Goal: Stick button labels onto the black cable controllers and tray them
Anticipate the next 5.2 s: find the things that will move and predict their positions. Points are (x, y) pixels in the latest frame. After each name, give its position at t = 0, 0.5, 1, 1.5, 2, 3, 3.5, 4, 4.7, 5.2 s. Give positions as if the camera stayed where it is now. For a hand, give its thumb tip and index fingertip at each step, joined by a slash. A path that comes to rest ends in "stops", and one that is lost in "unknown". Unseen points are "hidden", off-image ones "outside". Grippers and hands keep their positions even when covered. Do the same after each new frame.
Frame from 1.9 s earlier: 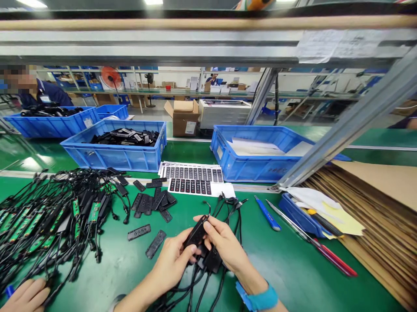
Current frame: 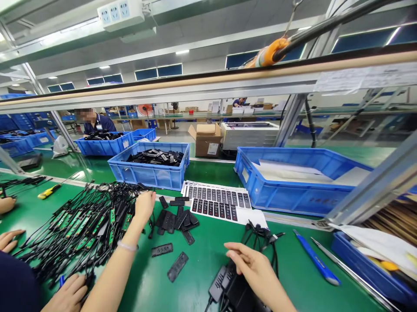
black cable controller: hidden hidden (144, 198) (209, 239) (223, 252) (221, 254) (234, 280) hidden hidden hidden
black cable controller: hidden hidden hidden hidden hidden hidden hidden hidden (169, 239) (208, 270)
black controller cover: hidden hidden hidden hidden hidden hidden hidden (183, 223) (206, 250) (213, 275)
left hand: (158, 196)/(155, 194) (185, 215)/(184, 214) (154, 191)/(151, 191) (220, 259)/(213, 231) (237, 284)/(234, 256) (217, 262)/(219, 250) (237, 311)/(230, 285) (139, 238)/(141, 230) (176, 254)/(178, 240) (225, 311)/(221, 269)
right hand: (227, 251)/(223, 248) (229, 245)/(221, 237) (235, 244)/(228, 237) (237, 245)/(236, 241) (233, 247)/(237, 246) (262, 227)/(254, 224) (266, 243)/(267, 235) (189, 226)/(188, 228) (214, 247)/(216, 238) (214, 260)/(219, 258)

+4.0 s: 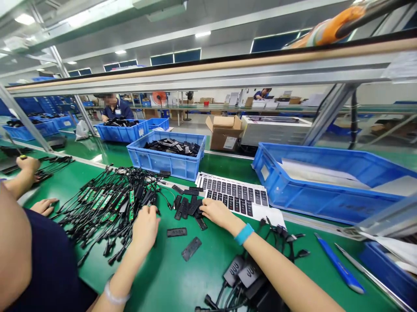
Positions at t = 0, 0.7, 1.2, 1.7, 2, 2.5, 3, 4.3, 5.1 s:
black cable controller: hidden (189, 222) (227, 254) (229, 256) (223, 249) (231, 267) (231, 267) hidden hidden
black controller cover: (198, 211) (229, 236) (233, 260) (231, 256) (223, 249) hidden hidden hidden hidden
black cable controller: hidden hidden hidden hidden hidden hidden (139, 195) (222, 250) (224, 261)
black controller cover: hidden hidden hidden hidden hidden hidden (196, 210) (225, 251) hidden
left hand: (156, 218)/(158, 212) (199, 236)/(197, 224) (246, 292)/(240, 256) (230, 270)/(236, 262) (222, 258)/(226, 251) (212, 254)/(210, 245) (147, 203)/(145, 203) (226, 264)/(232, 253) (185, 223)/(186, 221)
right hand: (204, 214)/(202, 216) (238, 234)/(239, 227) (237, 246)/(240, 245) (241, 245)/(230, 249) (256, 219)/(250, 220) (237, 214)/(233, 212) (208, 206)/(210, 207) (231, 238)/(222, 240) (218, 220)/(215, 218)

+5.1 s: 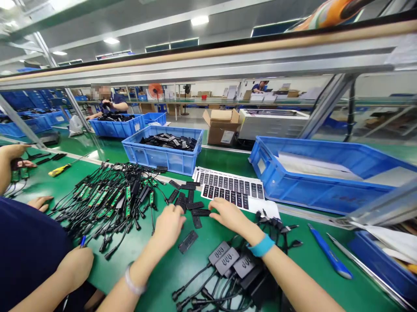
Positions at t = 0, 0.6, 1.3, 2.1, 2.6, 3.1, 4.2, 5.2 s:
black cable controller: hidden (160, 203) (203, 231) (209, 238) (209, 245) (209, 245) hidden hidden
black controller cover: (201, 212) (207, 219) (206, 233) (208, 236) hidden hidden hidden hidden
black cable controller: hidden hidden hidden hidden (147, 188) (149, 185) (206, 230) (223, 249)
black controller cover: hidden hidden hidden (195, 205) (193, 205) (209, 197) (211, 233) hidden
left hand: (182, 217)/(183, 214) (168, 205)/(165, 206) (215, 252)/(214, 239) (204, 246)/(208, 233) (157, 200)/(157, 196) (158, 191)/(148, 190) (220, 253)/(215, 231) (220, 266)/(223, 252)
right hand: (214, 213)/(211, 212) (209, 213)/(204, 205) (209, 228)/(210, 220) (247, 196)/(252, 197) (199, 207)/(195, 201) (213, 197)/(207, 198) (212, 223)/(213, 220) (262, 212)/(263, 205)

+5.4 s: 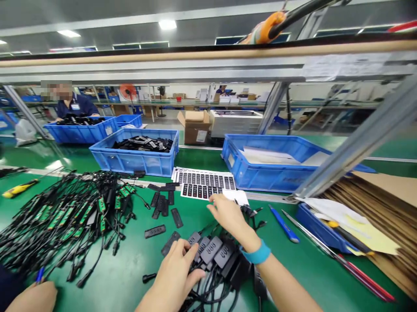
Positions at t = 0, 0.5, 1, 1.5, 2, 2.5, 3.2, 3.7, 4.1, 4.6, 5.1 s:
black cable controller: hidden (104, 199) (126, 196) (176, 226) (180, 230) (183, 232) (191, 243) (189, 244) (188, 244) (188, 244) hidden
black controller cover: (177, 218) (176, 206) (193, 215) (185, 224) (183, 231) (184, 232) hidden hidden hidden hidden hidden
black cable controller: hidden hidden hidden hidden hidden hidden hidden (115, 205) (126, 199) (165, 225) (175, 235)
black controller cover: (155, 231) (155, 231) (155, 231) (155, 231) (155, 231) (155, 231) (155, 231) (151, 233) (167, 214) (176, 226) (176, 237)
left hand: (199, 271)/(201, 246) (115, 211)/(114, 205) (125, 197)/(128, 196) (191, 242)/(187, 225) (190, 246)/(190, 226) (188, 244)/(188, 224) (201, 266)/(197, 252) (124, 217)/(123, 214) (127, 202)/(128, 201) (178, 242)/(173, 223) (188, 256)/(182, 227)
right hand: (210, 207)/(209, 204) (182, 210)/(173, 200) (194, 205)/(193, 202) (188, 215)/(189, 210) (183, 221)/(182, 212) (185, 218)/(180, 221) (229, 198)/(240, 179) (158, 234)/(156, 231) (175, 211)/(168, 211) (180, 214)/(183, 213) (176, 222)/(180, 221)

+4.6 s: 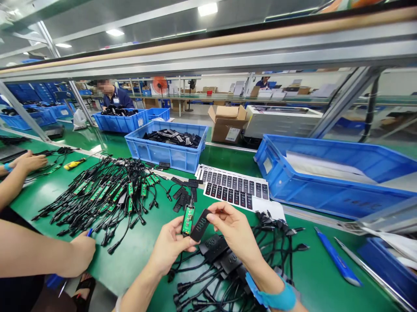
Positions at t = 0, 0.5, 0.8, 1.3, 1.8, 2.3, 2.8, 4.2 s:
black cable controller: (188, 220) (197, 232) (199, 233) (214, 238) hidden hidden hidden hidden
black controller cover: (201, 224) (199, 235) (200, 233) (214, 238) hidden hidden hidden hidden
black cable controller: hidden hidden hidden hidden hidden (149, 177) (149, 204) (203, 237)
black controller cover: hidden hidden hidden hidden (183, 242) (205, 217) (210, 226) (207, 241)
left hand: (201, 241)/(196, 220) (210, 258)/(204, 226) (203, 247)/(203, 227) (212, 250)/(211, 234) (160, 214)/(160, 210) (160, 184)/(157, 180) (147, 210)/(148, 197) (211, 258)/(213, 239)
right hand: (206, 214)/(208, 213) (200, 220)/(204, 220) (204, 220)/(198, 218) (235, 205)/(239, 209) (187, 248)/(183, 239) (203, 207)/(200, 217) (209, 225)/(209, 220) (210, 229)/(216, 219)

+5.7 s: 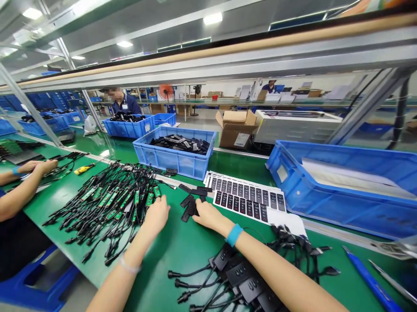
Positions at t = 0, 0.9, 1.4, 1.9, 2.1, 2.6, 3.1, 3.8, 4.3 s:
black cable controller: hidden (156, 195) (183, 213) (200, 239) (211, 244) (214, 248) (214, 249) (217, 250) (224, 251)
black controller cover: (192, 209) (220, 231) (231, 232) (224, 240) (218, 250) (216, 251) (216, 252) (218, 250) (224, 250)
left hand: (167, 206)/(166, 200) (170, 198)/(165, 196) (175, 217)/(184, 215) (220, 261)/(212, 236) (233, 279)/(225, 249) (232, 281)/(223, 246) (229, 272)/(225, 251) (220, 267)/(224, 250) (220, 262)/(221, 249)
right hand: (194, 216)/(196, 212) (229, 225)/(226, 221) (238, 223)/(236, 222) (231, 226)/(232, 226) (223, 234)/(225, 234) (220, 235)/(224, 237) (220, 235)/(225, 233) (221, 235)/(213, 240) (254, 213)/(258, 204)

